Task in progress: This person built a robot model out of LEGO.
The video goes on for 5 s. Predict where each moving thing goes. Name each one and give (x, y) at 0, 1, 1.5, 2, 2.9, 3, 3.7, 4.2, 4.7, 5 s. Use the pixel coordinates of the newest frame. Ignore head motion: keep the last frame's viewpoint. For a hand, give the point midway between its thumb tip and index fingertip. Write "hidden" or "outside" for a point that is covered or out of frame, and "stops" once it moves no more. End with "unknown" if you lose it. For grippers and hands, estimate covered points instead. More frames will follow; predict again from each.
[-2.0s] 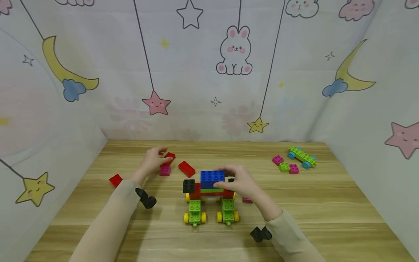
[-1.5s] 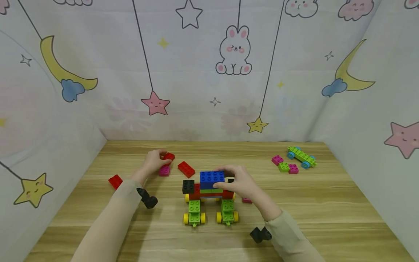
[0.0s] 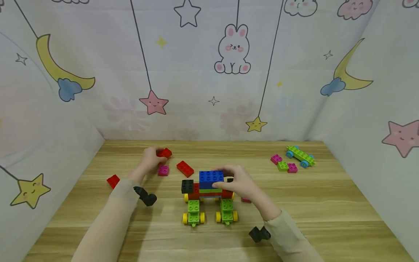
red 2x4 building brick: (164, 154) (184, 148) (192, 159) (197, 170) (198, 174) stops
left hand: (163, 153) (185, 147) (195, 158) (200, 168) (201, 171) stops

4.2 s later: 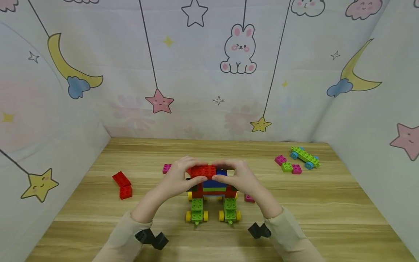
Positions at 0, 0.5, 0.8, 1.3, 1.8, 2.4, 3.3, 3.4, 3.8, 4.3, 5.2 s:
red 2x4 building brick: (188, 168) (188, 168) (188, 168) (188, 168) (188, 168) (188, 168) (188, 168) (188, 168) (188, 168) (187, 167) (189, 157)
left hand: (204, 170) (204, 171) (204, 171) (204, 170) (193, 157) (182, 151) (185, 162) (186, 163) (188, 166) (186, 165) (184, 157)

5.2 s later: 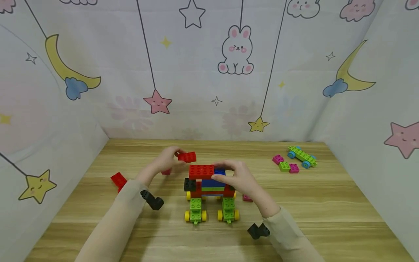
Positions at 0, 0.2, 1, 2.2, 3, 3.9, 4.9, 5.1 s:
red 2x4 building brick: (187, 157) (186, 153) (198, 148) (223, 166) (227, 168) stops
left hand: (183, 158) (182, 154) (193, 149) (214, 163) (213, 167) (210, 171) stops
right hand: (209, 170) (209, 170) (213, 164) (216, 164) (220, 165) (219, 168) stops

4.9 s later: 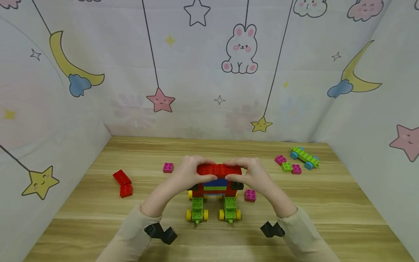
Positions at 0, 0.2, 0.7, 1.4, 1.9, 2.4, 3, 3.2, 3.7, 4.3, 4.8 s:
left hand: (213, 170) (213, 170) (213, 171) (213, 169) (211, 169) (206, 168) (167, 157) (155, 155) (132, 156) (120, 171) (121, 176)

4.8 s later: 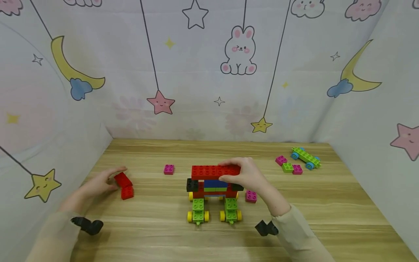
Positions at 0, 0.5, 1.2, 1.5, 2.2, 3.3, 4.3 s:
red 2x4 building brick: (123, 180) (123, 180) (123, 180) (123, 179) (131, 161) (185, 155) (215, 161)
left hand: (122, 178) (124, 180) (125, 180) (124, 180) (130, 162) (184, 154) (212, 160)
right hand: (215, 171) (215, 171) (215, 171) (215, 171) (215, 170) (216, 167) (219, 159)

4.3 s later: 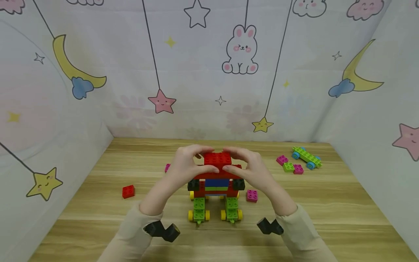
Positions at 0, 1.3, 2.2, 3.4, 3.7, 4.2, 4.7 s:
right hand: (220, 158) (219, 164) stops

